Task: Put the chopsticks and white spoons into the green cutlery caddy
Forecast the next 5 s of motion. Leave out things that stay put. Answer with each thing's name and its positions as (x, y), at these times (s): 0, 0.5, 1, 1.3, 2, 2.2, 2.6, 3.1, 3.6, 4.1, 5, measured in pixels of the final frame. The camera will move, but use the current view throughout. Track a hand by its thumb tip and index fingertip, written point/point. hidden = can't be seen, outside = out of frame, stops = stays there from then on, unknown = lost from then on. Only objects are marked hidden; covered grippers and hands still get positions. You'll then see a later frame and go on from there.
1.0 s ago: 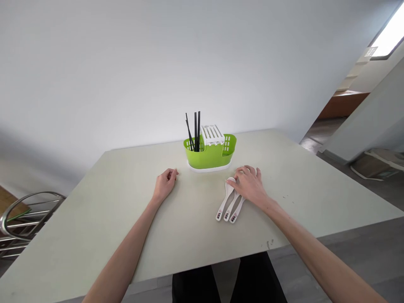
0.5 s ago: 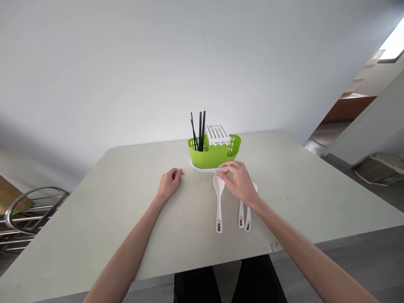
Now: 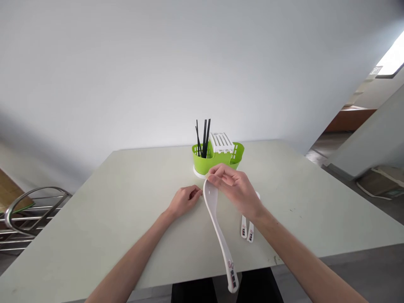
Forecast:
white plastic spoon: (219, 231) (204, 163) (199, 147) (193, 151) stops
white plastic spoon: (252, 226) (252, 226) (252, 226) (252, 226) (252, 226) (252, 226) (252, 226) (252, 226) (251, 212) (251, 204) (197, 148)
right hand: (208, 177)/(215, 187) (204, 132)/(213, 142) (192, 126)/(198, 129) (187, 141)/(191, 142) (189, 150)/(190, 147) (189, 152)/(191, 149) (189, 156)/(192, 148) (240, 174)/(236, 174) (254, 196)/(256, 198) (256, 180)/(262, 184) (209, 145)/(201, 145)

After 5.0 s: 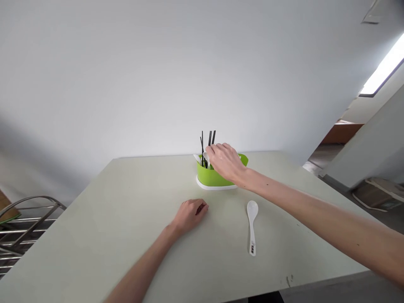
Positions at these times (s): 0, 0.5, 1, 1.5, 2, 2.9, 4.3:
white plastic spoon: (252, 226) (252, 226) (252, 226) (252, 226) (252, 222) (221, 155) (213, 166)
right hand: (218, 156)/(210, 155) (213, 157)/(208, 159) (210, 162)/(207, 163) (231, 186)/(227, 187) (255, 202)/(253, 202) (230, 144)/(227, 146) (236, 175)/(242, 157)

